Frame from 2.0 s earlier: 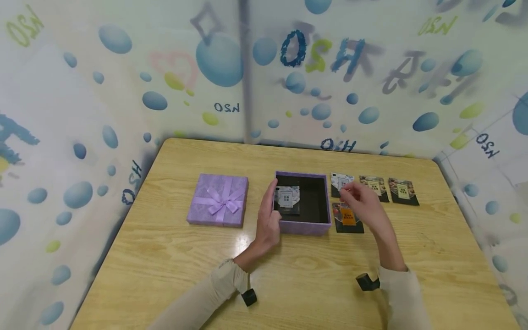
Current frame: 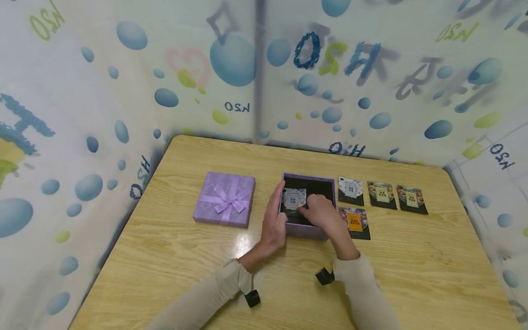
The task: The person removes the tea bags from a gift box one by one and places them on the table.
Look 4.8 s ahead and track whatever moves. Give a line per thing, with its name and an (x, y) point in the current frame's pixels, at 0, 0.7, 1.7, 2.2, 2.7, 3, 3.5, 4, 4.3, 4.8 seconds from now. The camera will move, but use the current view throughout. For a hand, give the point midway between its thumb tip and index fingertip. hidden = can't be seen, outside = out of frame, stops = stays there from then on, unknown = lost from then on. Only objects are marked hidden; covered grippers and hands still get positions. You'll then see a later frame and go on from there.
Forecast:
white and black tea bag: (294, 201) (293, 200) (295, 196) (296, 197) (298, 196) (300, 193) (301, 192) (301, 193) (301, 193) (316, 189)
right hand: (299, 213) (299, 202) (296, 190) (298, 188) (301, 186) (304, 186) (308, 184) (306, 186) (307, 185) (323, 182)

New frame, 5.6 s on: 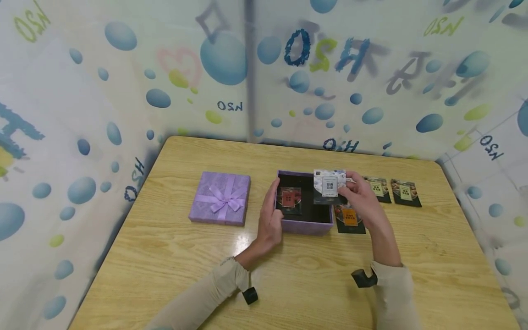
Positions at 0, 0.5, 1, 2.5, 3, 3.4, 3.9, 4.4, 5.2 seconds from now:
white and black tea bag: (329, 187) (345, 187) (358, 190) (386, 218) (384, 218) (386, 219) (385, 219) (384, 219) (381, 222)
right hand: (335, 181) (349, 182) (360, 184) (389, 216) (390, 219) (392, 221) (392, 221) (394, 220) (388, 216)

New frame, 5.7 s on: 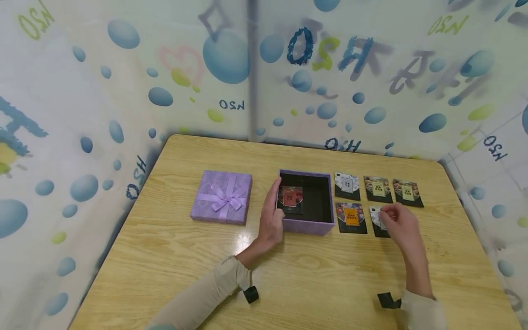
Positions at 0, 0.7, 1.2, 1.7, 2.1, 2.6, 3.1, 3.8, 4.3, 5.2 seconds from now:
right hand: (377, 213) (360, 202) (344, 196) (329, 194) (322, 191) (304, 196) (292, 199) (293, 195) (295, 201) (291, 194)

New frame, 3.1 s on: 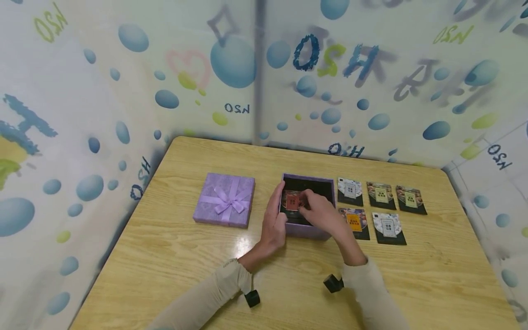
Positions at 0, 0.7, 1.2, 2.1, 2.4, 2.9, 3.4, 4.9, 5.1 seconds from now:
red and black tea bag: (294, 203) (294, 203) (294, 203) (293, 200) (293, 198) (293, 196) (295, 193) (303, 193) (305, 194)
right hand: (295, 203) (296, 199) (298, 205) (294, 198) (293, 195) (294, 191) (297, 189) (311, 187) (313, 187)

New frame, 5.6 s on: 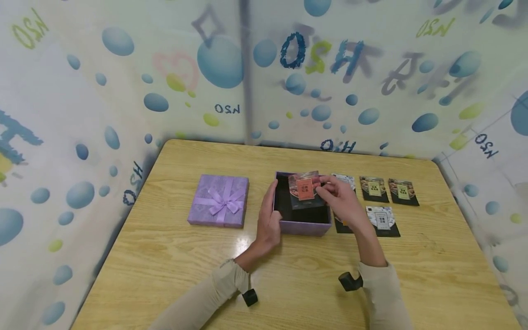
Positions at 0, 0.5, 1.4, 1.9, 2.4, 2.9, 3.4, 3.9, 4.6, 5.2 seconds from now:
red and black tea bag: (305, 190) (313, 190) (329, 191) (344, 193) (354, 196) (367, 199) (379, 203) (390, 209) (407, 214) (413, 222)
right hand: (313, 185) (320, 185) (339, 187) (353, 191) (361, 193) (373, 196) (386, 201) (398, 206) (419, 212) (427, 218)

